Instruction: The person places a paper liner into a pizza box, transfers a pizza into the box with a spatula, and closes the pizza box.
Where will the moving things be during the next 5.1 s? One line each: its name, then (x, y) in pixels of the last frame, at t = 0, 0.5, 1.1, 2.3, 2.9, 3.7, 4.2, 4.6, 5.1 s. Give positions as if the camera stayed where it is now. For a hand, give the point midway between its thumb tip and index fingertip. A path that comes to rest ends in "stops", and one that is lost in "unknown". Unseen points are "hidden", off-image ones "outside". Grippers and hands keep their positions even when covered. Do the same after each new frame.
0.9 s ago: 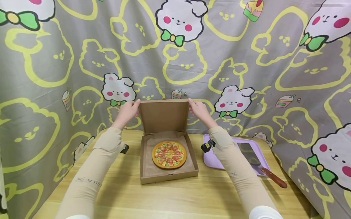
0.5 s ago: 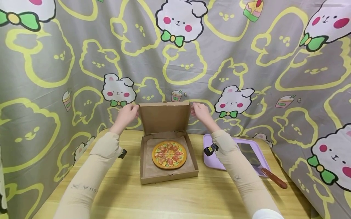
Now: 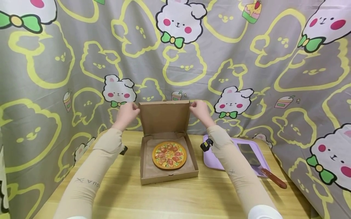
cardboard pizza box: (167, 138) (167, 139) (168, 140) (168, 151) (168, 155) stops
left hand: (137, 110) (135, 114) (136, 127) (139, 152) (139, 167) (140, 171) (140, 161) (140, 173) (141, 177)
right hand: (192, 108) (193, 113) (196, 126) (199, 149) (200, 162) (201, 165) (201, 162) (200, 167) (198, 168)

